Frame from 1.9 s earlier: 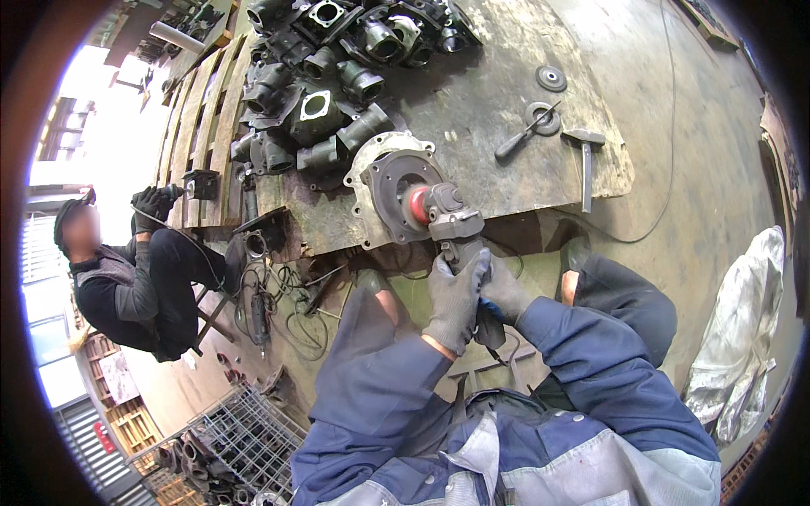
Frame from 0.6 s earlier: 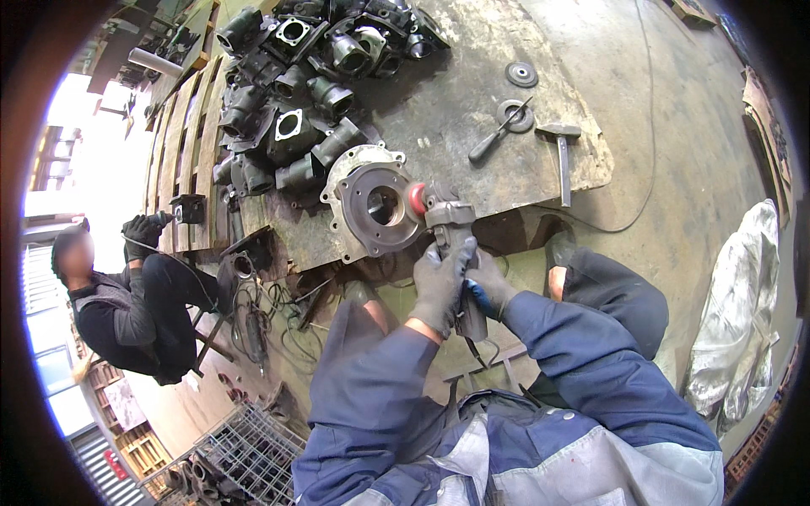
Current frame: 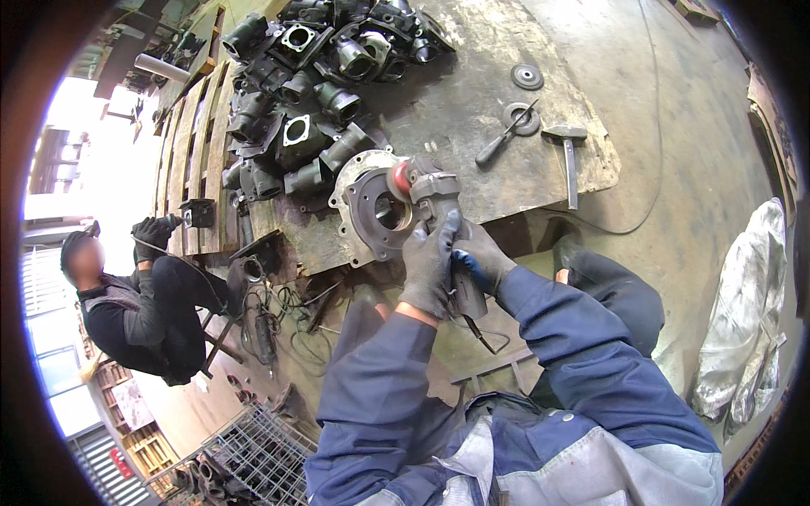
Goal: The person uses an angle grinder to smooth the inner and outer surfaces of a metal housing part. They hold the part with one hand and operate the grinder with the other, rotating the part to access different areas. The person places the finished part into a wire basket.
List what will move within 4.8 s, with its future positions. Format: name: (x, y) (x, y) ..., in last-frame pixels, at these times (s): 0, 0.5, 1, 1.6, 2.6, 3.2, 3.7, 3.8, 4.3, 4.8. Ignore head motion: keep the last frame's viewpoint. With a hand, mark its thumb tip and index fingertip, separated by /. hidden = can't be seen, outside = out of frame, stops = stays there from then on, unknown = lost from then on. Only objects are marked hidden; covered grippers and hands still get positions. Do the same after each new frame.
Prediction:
angle grinder with red cup brush: (440, 215) (447, 213) (426, 209) (417, 248) (455, 254) (455, 257) (414, 262) (418, 262) (434, 256) (437, 250)
left hand: (454, 214)/(453, 216) (454, 215)/(456, 216) (433, 210)/(438, 214) (444, 248)/(436, 242) (478, 261)/(470, 262) (478, 266)/(467, 263) (436, 275)/(432, 263) (441, 275)/(437, 264) (455, 265)/(446, 259) (458, 260)/(447, 256)
right hand: (444, 248)/(436, 229) (452, 238)/(442, 227) (432, 240)/(424, 228) (430, 286)/(426, 268) (448, 299)/(449, 274) (451, 300)/(453, 276) (410, 312)/(409, 285) (410, 310)/(411, 283) (422, 298)/(422, 274) (425, 292)/(424, 269)

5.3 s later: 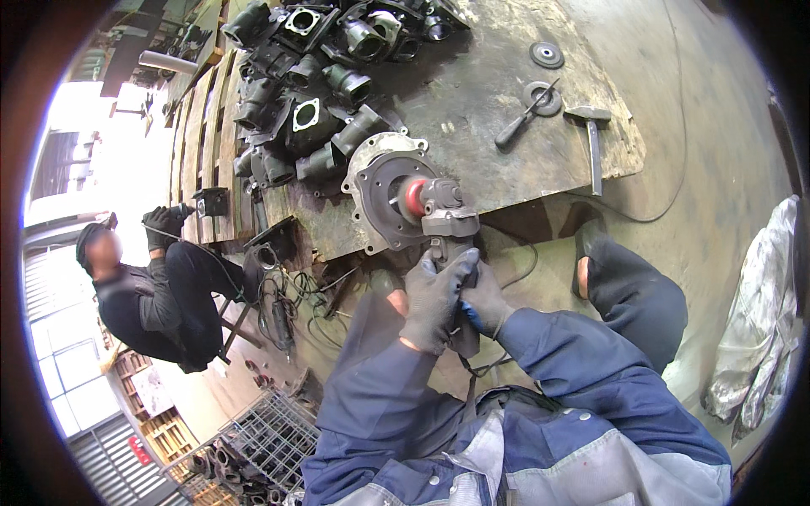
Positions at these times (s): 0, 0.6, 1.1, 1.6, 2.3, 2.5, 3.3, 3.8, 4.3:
angle grinder with red cup brush: (452, 244) (436, 224) (448, 247) (453, 225) (438, 223) (443, 213) (452, 243) (458, 215) (459, 248)
left hand: (470, 257)/(462, 249) (456, 233)/(450, 228) (469, 254)/(462, 245) (471, 227)/(466, 224) (456, 229)/(452, 224) (459, 218)/(456, 215) (476, 246)/(466, 239) (472, 224)/(468, 219) (481, 256)/(467, 248)
right hand: (441, 289)/(443, 266) (435, 275)/(430, 239) (446, 293)/(445, 258) (447, 267)/(447, 237) (438, 267)/(434, 241) (448, 260)/(438, 231) (460, 283)/(459, 261) (464, 258)/(450, 232) (456, 279)/(459, 263)

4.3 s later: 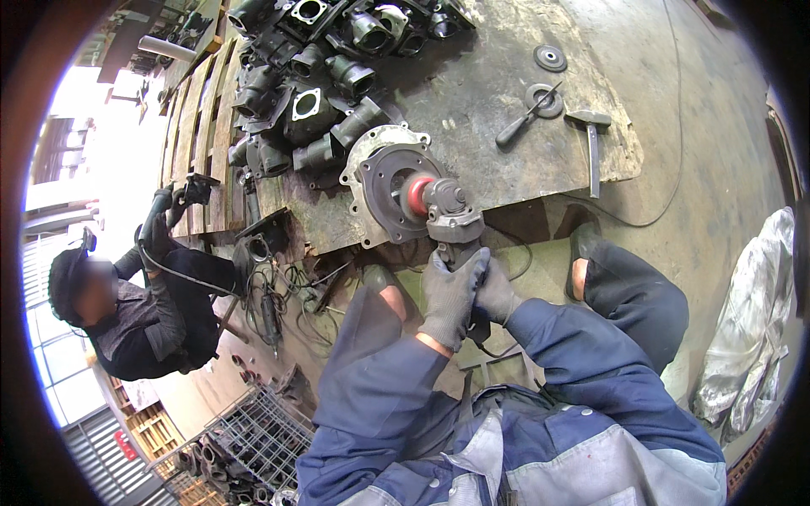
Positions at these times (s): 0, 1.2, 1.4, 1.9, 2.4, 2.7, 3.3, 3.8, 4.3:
angle grinder with red cup brush: (458, 244) (461, 212) (463, 225) (453, 250) (441, 225) (449, 203) (450, 202) (450, 201) (458, 202)
left hand: (482, 252)/(467, 245) (471, 224)/(469, 219) (479, 240)/(470, 232) (479, 261)/(466, 249) (465, 232)/(456, 226) (458, 215)/(463, 214) (454, 215)/(465, 216) (453, 212)/(461, 210) (466, 215)/(465, 209)
right hand: (455, 275)/(457, 260) (457, 252)/(450, 232) (459, 262)/(456, 240) (449, 286)/(453, 263) (446, 271)/(450, 243) (447, 247)/(444, 227) (447, 242)/(441, 223) (450, 246)/(442, 222) (457, 243)/(448, 227)

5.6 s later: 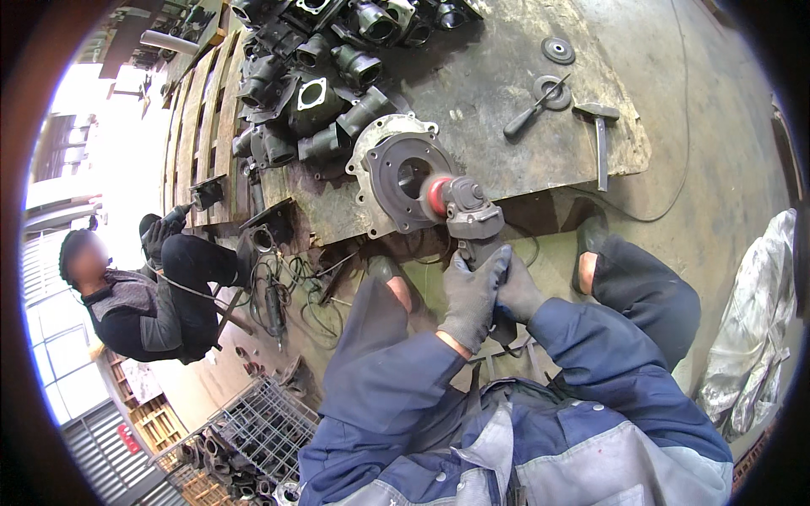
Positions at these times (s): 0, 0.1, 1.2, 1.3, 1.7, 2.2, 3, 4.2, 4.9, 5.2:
angle grinder with red cup brush: (478, 240) (476, 247) (465, 183) (473, 186) (477, 186) (484, 199) (480, 245) (471, 220) (472, 235) (505, 249)
left hand: (505, 250)/(491, 242) (505, 259)/(489, 250) (475, 190)/(472, 189) (481, 190)/(481, 191) (486, 192)/(487, 192) (499, 209)/(491, 209) (506, 255)/(492, 250) (492, 226)/(482, 220) (500, 239)/(485, 233) (526, 262)/(512, 255)
right hand: (475, 281)/(485, 263) (480, 289)/(485, 272) (455, 215)/(452, 194) (465, 217)/(461, 200) (478, 217)/(468, 203) (481, 227)/(476, 215) (478, 290)/(483, 262) (467, 263)/(464, 239) (477, 278)/(475, 255) (493, 289)/(496, 269)

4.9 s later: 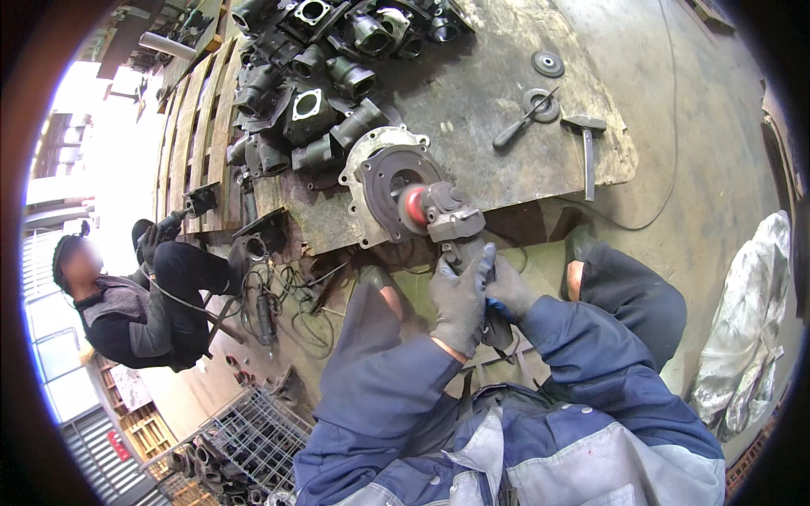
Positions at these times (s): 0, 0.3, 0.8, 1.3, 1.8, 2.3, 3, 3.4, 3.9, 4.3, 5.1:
angle grinder with red cup brush: (462, 244) (494, 258) (465, 240) (458, 242) (444, 215) (450, 201) (461, 241) (454, 237) (463, 215) (450, 215) (490, 244)
left hand: (489, 248)/(475, 243) (514, 270)/(500, 264) (487, 248)/(476, 242) (483, 254)/(468, 245) (465, 220)/(461, 219) (467, 209)/(466, 208) (487, 246)/(472, 242) (479, 243)/(467, 236) (482, 222)/(474, 223) (471, 227)/(456, 221) (508, 253)/(497, 262)
right hand: (467, 287)/(465, 264) (482, 297)/(485, 278) (455, 283)/(460, 257) (448, 286)/(455, 261) (448, 261)/(444, 235) (462, 243)/(447, 219) (462, 278)/(464, 262) (457, 273)/(457, 254) (469, 252)/(468, 243) (459, 261)/(456, 240) (491, 274)/(493, 260)

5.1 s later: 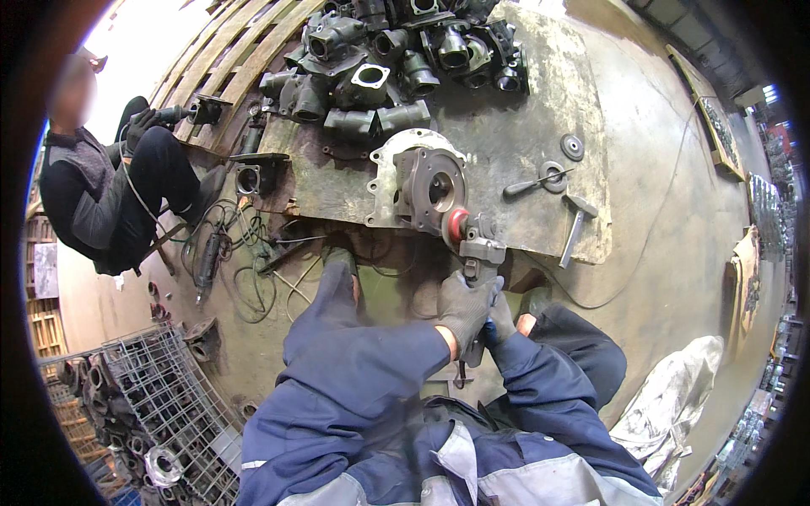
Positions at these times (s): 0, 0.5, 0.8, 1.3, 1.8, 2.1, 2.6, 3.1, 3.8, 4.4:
angle grinder with red cup brush: (478, 268) (466, 250) (475, 222) (470, 249) (480, 221) (476, 244) (468, 247) (478, 223) (479, 252) (590, 199)
left hand: (498, 280)/(481, 285) (491, 264)/(473, 268) (490, 235)/(475, 236) (493, 258)/(478, 259) (496, 239)/(479, 231) (492, 262)/(475, 259) (489, 257)/(477, 258) (492, 239)/(473, 235) (499, 266)/(480, 264) (473, 236)/(461, 192)
right hand: (467, 295)/(470, 285) (459, 284)/(461, 260) (465, 248)/(462, 235) (460, 287)/(464, 260) (483, 241)/(470, 238) (464, 271)/(462, 258) (455, 283)/(460, 257) (472, 257)/(469, 248) (473, 281)/(473, 274) (580, 217)/(567, 191)

